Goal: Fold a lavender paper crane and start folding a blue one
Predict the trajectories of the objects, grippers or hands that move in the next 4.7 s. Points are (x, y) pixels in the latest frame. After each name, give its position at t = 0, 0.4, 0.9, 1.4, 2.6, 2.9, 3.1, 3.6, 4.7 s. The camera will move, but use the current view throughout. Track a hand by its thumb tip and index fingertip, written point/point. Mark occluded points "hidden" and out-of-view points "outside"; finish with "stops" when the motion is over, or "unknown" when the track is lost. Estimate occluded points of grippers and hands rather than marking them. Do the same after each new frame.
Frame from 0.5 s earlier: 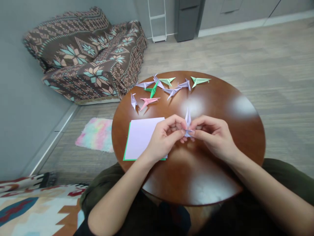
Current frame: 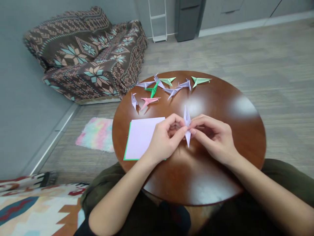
lavender paper crane: (187, 126) (187, 122) (187, 124) (190, 120) (189, 131) (185, 134) (184, 137) (184, 139) (194, 146)
left hand: (194, 129)/(184, 130) (194, 127)/(184, 124) (195, 129)/(184, 126) (194, 128)/(182, 121) (184, 128)/(184, 132) (180, 132)/(182, 137) (180, 135)/(182, 141) (180, 137)/(179, 146) (192, 143)/(188, 144)
right hand: (191, 131)/(189, 132) (189, 125)/(194, 127) (187, 128)/(194, 125) (193, 126)/(203, 112) (187, 130)/(189, 133) (188, 133)/(188, 138) (186, 136)/(188, 141) (188, 137)/(187, 143) (190, 145)/(191, 152)

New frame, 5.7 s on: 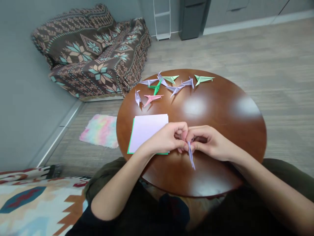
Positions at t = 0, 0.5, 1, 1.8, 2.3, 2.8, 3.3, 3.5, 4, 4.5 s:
lavender paper crane: (190, 150) (191, 142) (192, 121) (191, 121) (190, 119) (186, 123) (190, 123) stops
left hand: (193, 150)/(183, 139) (190, 138)/(180, 130) (193, 124)/(187, 121) (187, 125)/(185, 123) (188, 125)/(185, 125) (181, 126)/(183, 128) (186, 125)/(185, 126) (185, 125)/(185, 127) (188, 128)/(185, 129) (189, 128)/(177, 128)
right hand: (186, 147)/(191, 151) (190, 144)/(186, 136) (190, 124)/(195, 125) (192, 123)/(192, 125) (193, 123)/(198, 116) (189, 130)/(188, 130) (192, 126)/(192, 130) (192, 126)/(193, 131) (190, 127)/(197, 132) (188, 127)/(194, 126)

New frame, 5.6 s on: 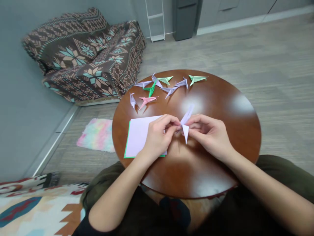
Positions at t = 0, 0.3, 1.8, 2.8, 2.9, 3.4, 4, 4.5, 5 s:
left hand: (176, 126)/(180, 128) (174, 126)/(179, 130) (186, 128)/(180, 123) (186, 132)/(184, 125) (186, 132)/(184, 126) (185, 132)/(183, 126) (184, 128)/(174, 114) (184, 126)/(180, 123) (188, 128)/(181, 124)
right hand: (183, 131)/(186, 127) (182, 134)/(186, 126) (183, 126)/(193, 125) (188, 130)/(190, 133) (187, 133)/(189, 135) (184, 128)/(187, 127) stops

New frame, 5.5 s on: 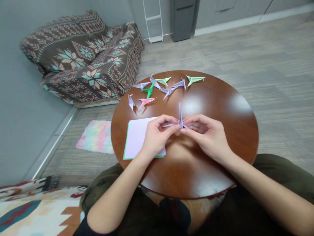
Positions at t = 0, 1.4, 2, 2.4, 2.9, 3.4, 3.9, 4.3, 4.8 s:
left hand: (184, 126)/(177, 125) (180, 131)/(185, 130) (183, 134)/(183, 128) (185, 136)/(175, 128) (185, 128)/(178, 128) (187, 132)/(179, 129) (188, 131)/(177, 127) (187, 131)/(174, 125) (186, 127)/(182, 126)
right hand: (180, 132)/(184, 126) (189, 133)/(185, 135) (188, 133)/(186, 134) (188, 132)/(187, 132) (186, 133)/(184, 131) (185, 132)/(186, 132) (184, 131)/(190, 125) (183, 131)/(190, 125) (179, 131)/(187, 128)

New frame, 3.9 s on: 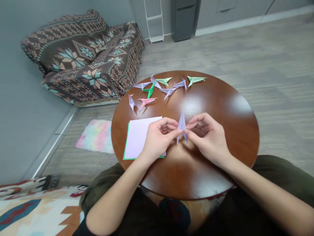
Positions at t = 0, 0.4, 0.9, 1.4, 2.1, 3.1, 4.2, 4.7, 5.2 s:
lavender paper crane: (182, 125) (181, 126) (184, 124) (182, 126) (183, 127) (183, 132) (183, 129) (184, 129) (182, 130)
left hand: (188, 132)/(178, 128) (188, 132)/(175, 126) (187, 127)/(183, 127) (183, 127)/(180, 125) (184, 127)/(180, 130) (183, 138)/(181, 136) (181, 131)/(186, 125) (183, 129)/(179, 123) (183, 128)/(175, 131)
right hand: (184, 131)/(190, 125) (183, 131)/(190, 126) (180, 132)/(187, 129) (181, 129)/(187, 127) (182, 130)/(187, 132) (185, 136)/(188, 138) (186, 125)/(189, 118) (183, 129)/(190, 128) (182, 132)/(187, 130)

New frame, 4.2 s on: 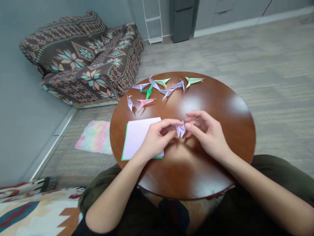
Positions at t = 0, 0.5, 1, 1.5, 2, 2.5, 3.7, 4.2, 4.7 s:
lavender paper crane: (181, 130) (182, 129) (180, 131) (182, 126) (183, 134) (180, 129) (175, 135) (173, 133) (172, 136)
left hand: (179, 131)/(183, 126) (180, 130)/(176, 124) (181, 129)/(173, 131) (171, 126)/(177, 127) (184, 138)/(182, 133) (181, 137)/(179, 131) (186, 129)/(181, 132) (186, 128)/(182, 130) (184, 128)/(180, 132)
right hand: (183, 126)/(186, 119) (181, 129)/(188, 129) (179, 132)/(184, 131) (185, 127)/(186, 124) (183, 135)/(185, 131) (192, 116)/(195, 115) (187, 129)/(185, 130) (188, 129)/(188, 132) (182, 130)/(182, 133)

